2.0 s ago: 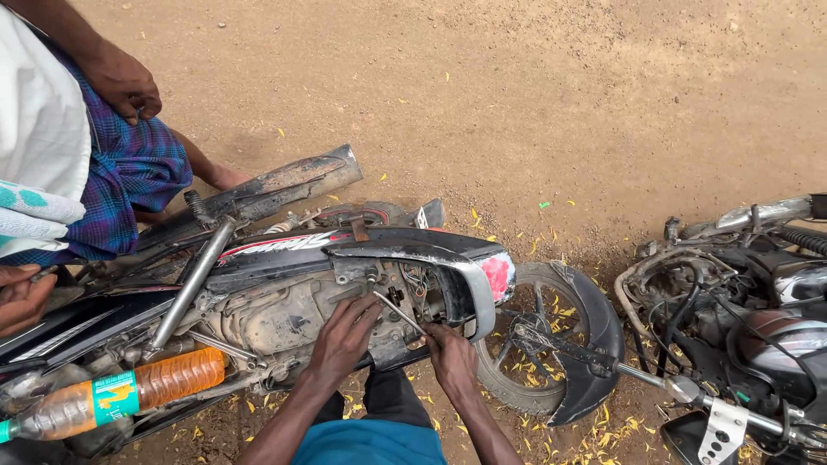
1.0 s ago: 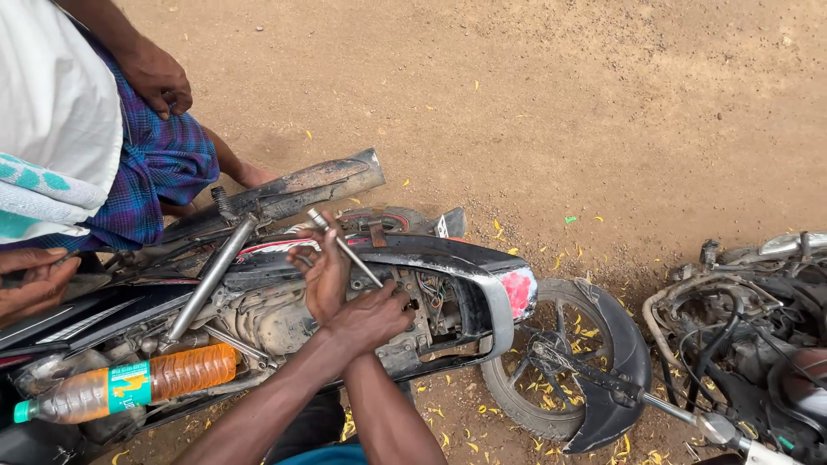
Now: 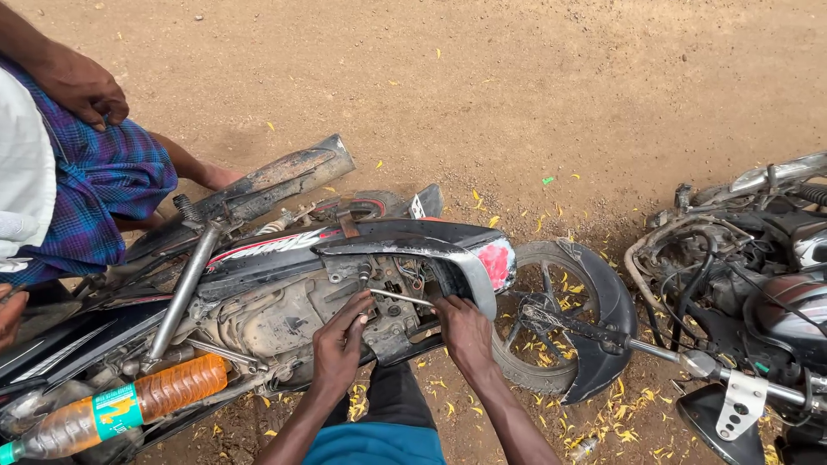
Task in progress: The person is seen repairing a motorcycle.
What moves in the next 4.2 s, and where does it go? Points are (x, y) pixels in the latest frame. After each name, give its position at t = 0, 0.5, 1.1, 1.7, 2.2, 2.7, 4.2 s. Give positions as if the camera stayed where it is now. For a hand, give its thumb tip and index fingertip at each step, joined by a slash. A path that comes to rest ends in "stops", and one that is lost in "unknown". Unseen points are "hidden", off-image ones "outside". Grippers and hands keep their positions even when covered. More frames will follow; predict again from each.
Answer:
metal T-handle socket wrench: (395, 296) (391, 299) (337, 308) (399, 307) (399, 295) (381, 290) (380, 288)
left hand: (364, 321)/(371, 300) (369, 309)/(362, 291) (402, 350)/(401, 331) (369, 326)/(381, 301) (370, 315)/(359, 290) (384, 307)/(378, 285) (355, 310)/(354, 296)
right hand: (441, 309)/(436, 303) (428, 322)/(422, 316) (294, 310)/(288, 307) (432, 331)/(423, 313) (446, 312)/(434, 296) (371, 352)/(360, 339) (412, 302)/(406, 284)

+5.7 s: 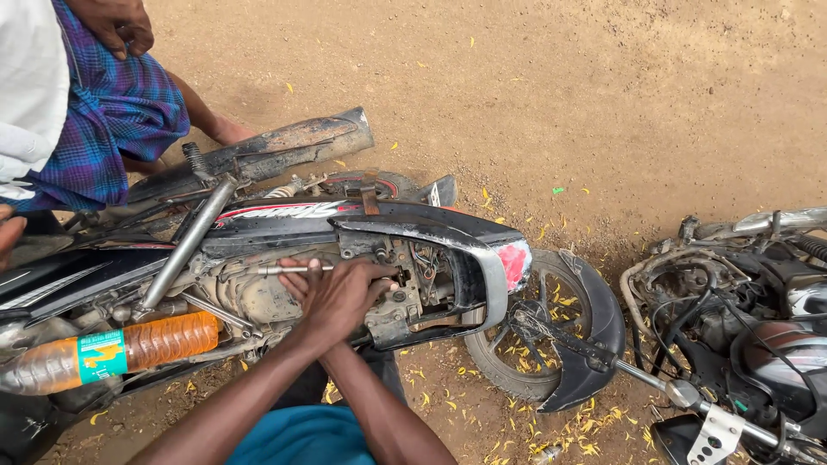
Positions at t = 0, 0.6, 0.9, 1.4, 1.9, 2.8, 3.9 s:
metal T-handle socket wrench: (323, 269) (357, 256) (348, 267) (330, 287) (403, 298) (411, 276) (398, 276)
left hand: (385, 281)/(388, 264) (382, 298)/(380, 288) (397, 326)/(390, 317) (303, 274)/(303, 268) (374, 297)/(368, 276) (406, 272)/(401, 255) (401, 277)/(395, 255)
right hand: (321, 276)/(299, 261) (342, 244)/(327, 229) (353, 261)/(342, 246) (337, 304)/(351, 279) (385, 289)/(371, 262) (403, 269)/(400, 240) (406, 324)/(399, 326)

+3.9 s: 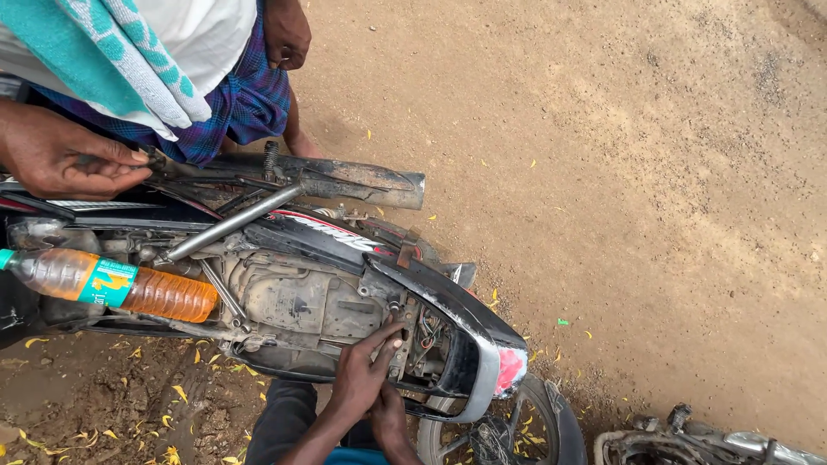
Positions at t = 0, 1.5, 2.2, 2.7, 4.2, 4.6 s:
metal T-handle socket wrench: (388, 338) (344, 349) (424, 357) (423, 368) (377, 338) (428, 356)
left hand: (395, 344)/(399, 322) (396, 335)/(390, 328) (407, 330)/(406, 321) (420, 332)/(421, 327) (399, 321)/(394, 312) (408, 322)/(407, 318)
right hand: (370, 385)/(363, 384) (319, 363)/(311, 358) (438, 393)/(439, 388) (420, 389)/(414, 393) (351, 380)/(343, 373) (443, 386)/(446, 376)

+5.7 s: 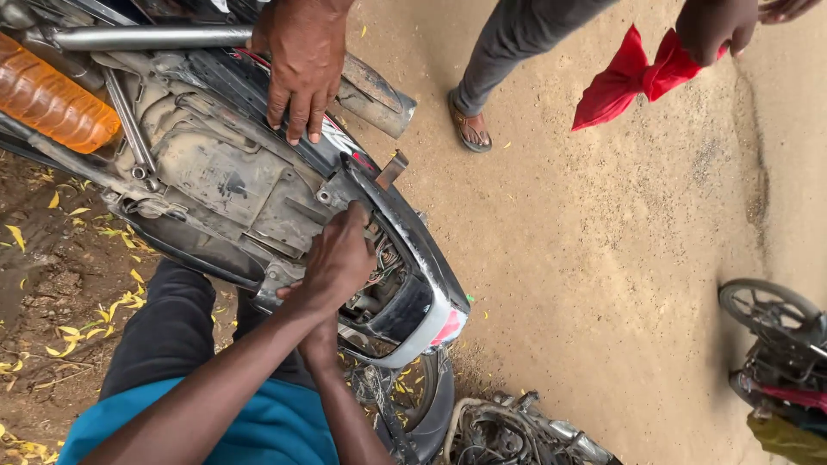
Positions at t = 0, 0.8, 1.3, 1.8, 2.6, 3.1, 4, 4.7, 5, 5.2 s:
metal T-handle socket wrench: (339, 258) (297, 192) (316, 242) (313, 278) (339, 274) (341, 283) (338, 249) (319, 245) (319, 238) (322, 220)
left hand: (362, 244)/(361, 220) (371, 249)/(374, 245) (352, 227)/(352, 217) (316, 232)/(312, 222) (329, 235)/(322, 226) (342, 226)/(341, 217) (325, 252)/(346, 238) (301, 253)/(302, 242) (303, 249)/(297, 243) (299, 214)/(294, 197)
right hand: (295, 297)/(294, 285) (274, 162)/(265, 154) (259, 271)/(262, 254) (379, 307)/(361, 285) (339, 350)/(348, 316) (315, 319)/(320, 307) (319, 280)/(330, 259) (334, 261)/(337, 242) stops

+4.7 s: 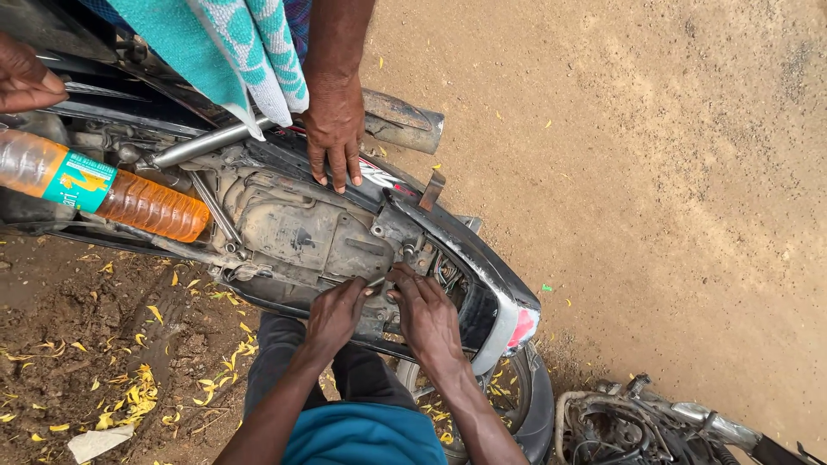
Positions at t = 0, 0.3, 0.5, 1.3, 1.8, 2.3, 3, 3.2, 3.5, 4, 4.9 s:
metal T-handle socket wrench: (379, 282) (377, 275) (375, 259) (367, 292) (383, 296) (384, 302) (401, 294) (403, 297) (402, 301) (387, 306) (381, 307)
left hand: (366, 292)/(364, 282) (366, 288)/(360, 283) (355, 258)/(347, 244) (353, 304)/(345, 300) (373, 307)/(372, 301) (387, 308)/(387, 294) (428, 330)/(422, 316) (429, 330)/(422, 313) (423, 322)/(428, 319) (387, 312)/(386, 308) (382, 319)/(380, 312)
right hand: (395, 294)/(393, 276) (392, 289)/(394, 273) (392, 290)/(399, 276) (388, 314)/(385, 294) (404, 315)/(394, 293) (394, 311)/(381, 280) (405, 311)/(388, 288) (401, 308)/(384, 291) (393, 302)/(382, 290) (402, 293)/(389, 284) (397, 296)/(385, 283)

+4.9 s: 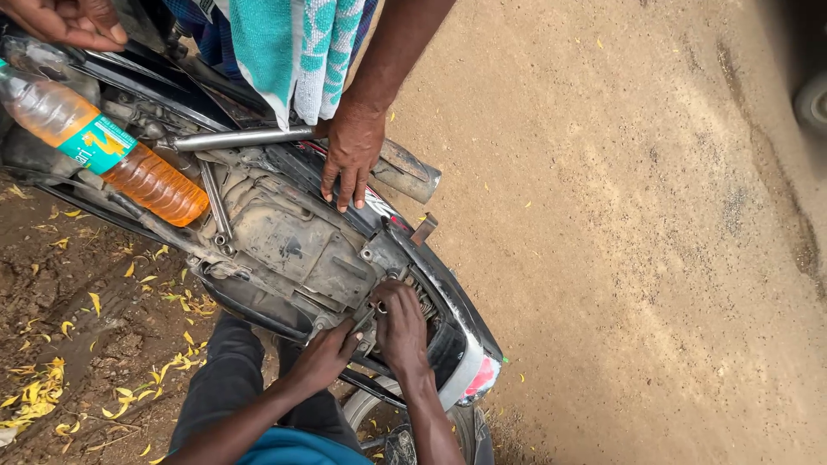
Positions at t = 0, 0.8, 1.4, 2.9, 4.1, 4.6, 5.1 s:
metal T-handle socket wrench: (363, 320) (356, 320) (359, 328) (349, 317) (399, 316) stops
left hand: (359, 334)/(357, 328) (346, 334)/(347, 326) (348, 342)/(344, 339) (333, 336)/(331, 334) (384, 333)/(383, 329) (386, 335)/(385, 329) (393, 335)/(393, 336)
right hand: (384, 312)/(378, 294) (374, 311)/(371, 297) (378, 326)/(380, 311) outside (416, 324)/(428, 301) (408, 316)/(419, 299) (407, 311)/(413, 292)

